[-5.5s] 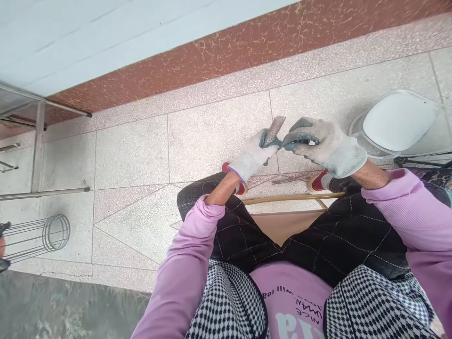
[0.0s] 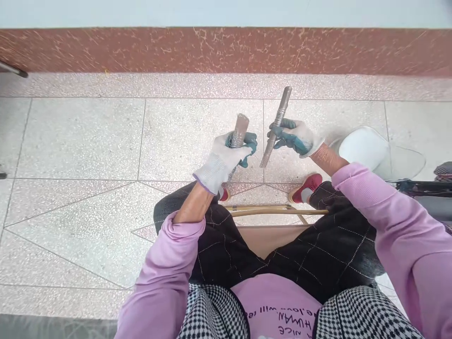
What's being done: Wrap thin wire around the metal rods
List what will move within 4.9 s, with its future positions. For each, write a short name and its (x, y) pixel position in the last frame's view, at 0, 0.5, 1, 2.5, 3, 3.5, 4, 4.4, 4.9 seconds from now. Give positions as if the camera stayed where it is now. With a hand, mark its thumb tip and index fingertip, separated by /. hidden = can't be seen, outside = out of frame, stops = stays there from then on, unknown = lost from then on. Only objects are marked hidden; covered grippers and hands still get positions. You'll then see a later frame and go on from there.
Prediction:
thick wire-wrapped rod: (236, 147) (277, 173) (278, 195) outside (245, 261) (257, 260) (267, 292) outside outside
slimmer dark wire-wrapped rod: (276, 127) (356, 131) (391, 154) hidden outside (400, 261) outside outside outside
left hand: (255, 147)/(252, 139) (288, 193)/(285, 184) (315, 239)/(291, 218) outside/(284, 305) (280, 271)/(285, 253) (282, 273)/(280, 258) (296, 303)/(302, 291) outside/(256, 336) outside
right hand: (266, 132)/(271, 129) (320, 140)/(313, 147) (318, 173)/(306, 164) unknown

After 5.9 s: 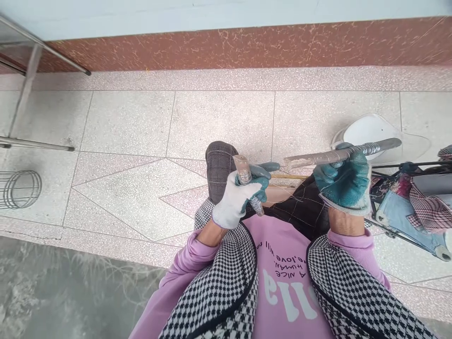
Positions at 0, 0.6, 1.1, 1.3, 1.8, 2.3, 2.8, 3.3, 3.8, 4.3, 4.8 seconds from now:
thick wire-wrapped rod: (249, 186) (256, 183) (246, 177) (232, 166) (224, 160) (251, 177) (253, 179) (259, 177) (270, 176) (270, 178) (263, 176)
slimmer dark wire-wrapped rod: (343, 153) (348, 151) (337, 158) (341, 166) (309, 198) (291, 215) (298, 209) stops
left hand: (269, 183)/(265, 178) (273, 180)/(265, 174) (263, 173)/(260, 171) (248, 164)/(244, 162) (236, 150)/(228, 146) (267, 183)/(262, 180) (269, 186)/(266, 183) (277, 185)/(276, 170) (284, 186)/(288, 169) (283, 189)/(283, 174) (276, 182)/(270, 181)
right hand: (353, 149)/(344, 149) (355, 150)/(350, 148) (351, 152)/(336, 153) (358, 151)/(334, 158) unknown

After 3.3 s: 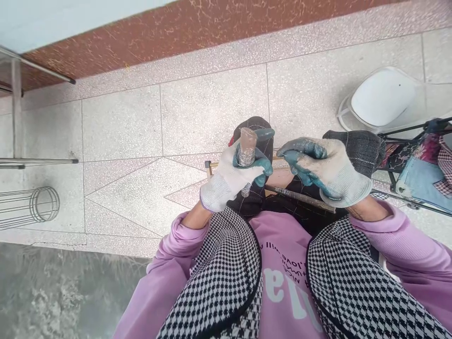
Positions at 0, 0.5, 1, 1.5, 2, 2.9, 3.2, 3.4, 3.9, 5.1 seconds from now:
thick wire-wrapped rod: (246, 161) (261, 158) (262, 161) (254, 159) (252, 160) (253, 166) (257, 165) (257, 166) (256, 168) hidden
left hand: (269, 167)/(267, 150) (278, 167)/(281, 146) (278, 171)/(277, 154) (269, 164)/(262, 164) (271, 165)/(266, 162) (270, 169)/(267, 165) (275, 171)/(272, 166) stops
right hand: (282, 158)/(280, 156) (282, 161)/(276, 163) (281, 166)/(275, 167) (286, 158)/(274, 158) (280, 168)/(270, 165) (278, 168)/(272, 161) (280, 167)/(277, 165) (277, 169)/(283, 165) (283, 169)/(284, 166) (288, 163)/(277, 155)

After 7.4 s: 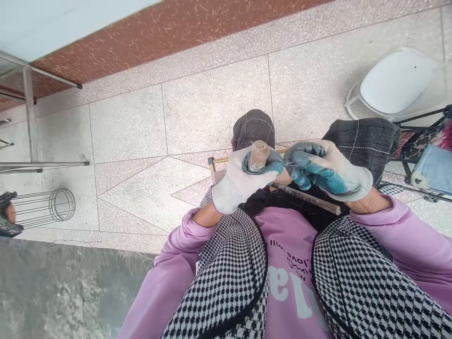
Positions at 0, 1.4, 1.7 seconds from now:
thick wire-wrapped rod: (257, 160) hidden (258, 170)
right hand: (283, 159)/(287, 167) (288, 162)/(291, 177) (294, 173)/(287, 167)

